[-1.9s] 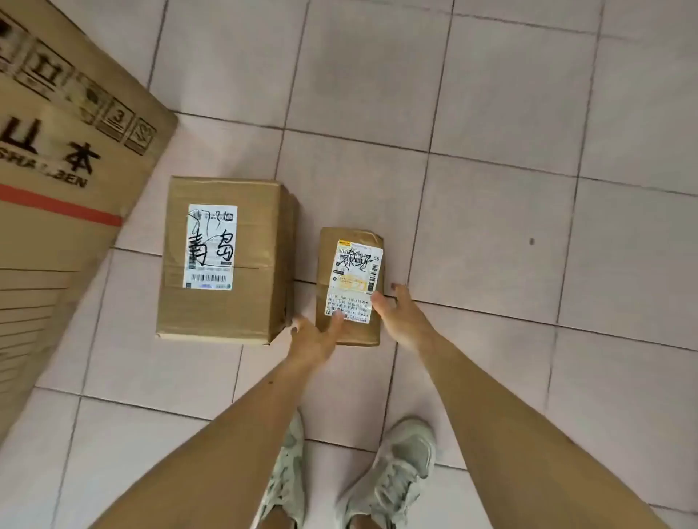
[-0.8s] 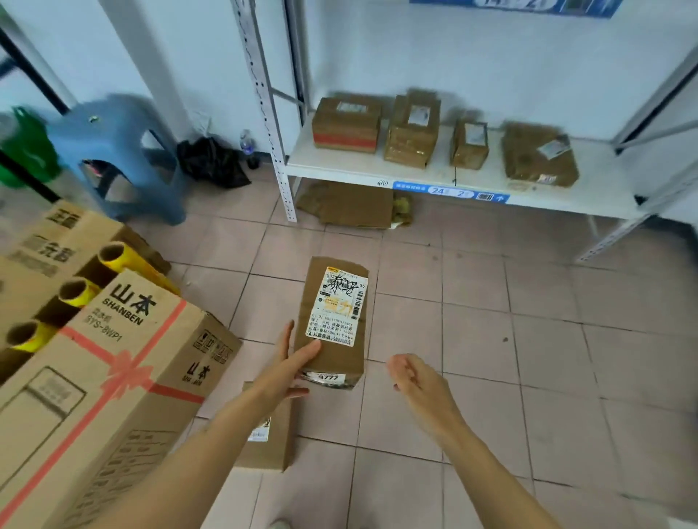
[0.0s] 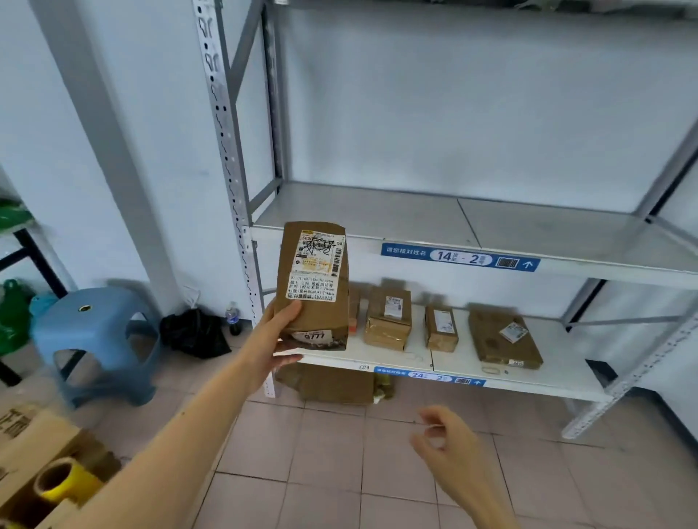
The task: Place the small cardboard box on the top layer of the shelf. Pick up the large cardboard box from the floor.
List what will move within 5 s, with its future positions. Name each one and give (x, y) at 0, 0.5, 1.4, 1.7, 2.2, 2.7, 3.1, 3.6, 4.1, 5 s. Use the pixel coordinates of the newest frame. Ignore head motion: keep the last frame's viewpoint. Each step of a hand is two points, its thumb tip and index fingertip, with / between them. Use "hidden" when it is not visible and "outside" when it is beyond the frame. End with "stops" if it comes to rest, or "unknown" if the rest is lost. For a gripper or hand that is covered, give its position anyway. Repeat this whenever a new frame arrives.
small cardboard box with yellow-and-white label: (312, 284) (292, 187) outside outside outside outside outside hidden hidden hidden
left hand: (303, 304)/(300, 299) (284, 202)/(281, 204) outside outside outside outside outside (257, 118)/(254, 115) (230, 311)/(227, 311) outside
right hand: (410, 438)/(415, 413) (360, 218)/(363, 206) outside outside outside outside outside (297, 121)/(302, 112) (272, 279)/(271, 268) outside

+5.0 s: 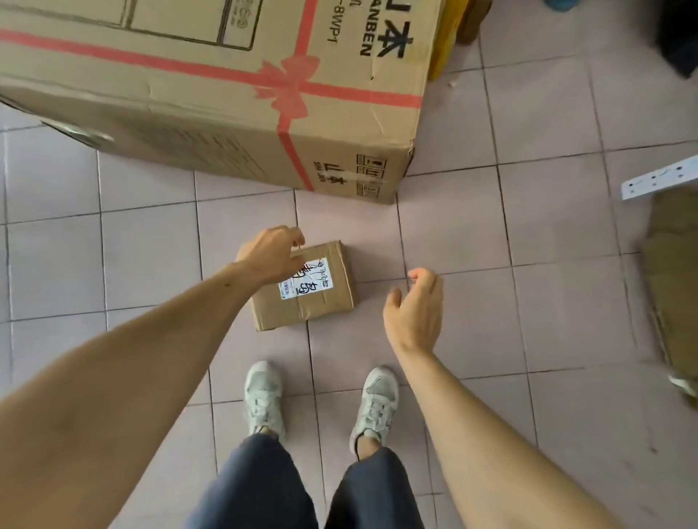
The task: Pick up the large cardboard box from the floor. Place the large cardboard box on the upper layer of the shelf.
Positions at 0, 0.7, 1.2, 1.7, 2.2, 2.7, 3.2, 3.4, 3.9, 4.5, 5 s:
large cardboard box with handwritten white label: (303, 286) (303, 286) (308, 287) (370, 285) hidden hidden hidden hidden hidden hidden hidden
left hand: (304, 259)/(302, 246) (285, 263)/(277, 243) (285, 279)/(287, 269) (304, 268)/(327, 244) unknown
right hand: (399, 289)/(411, 274) (292, 308)/(309, 326) (285, 307)/(300, 310) (347, 325)/(368, 321) unknown

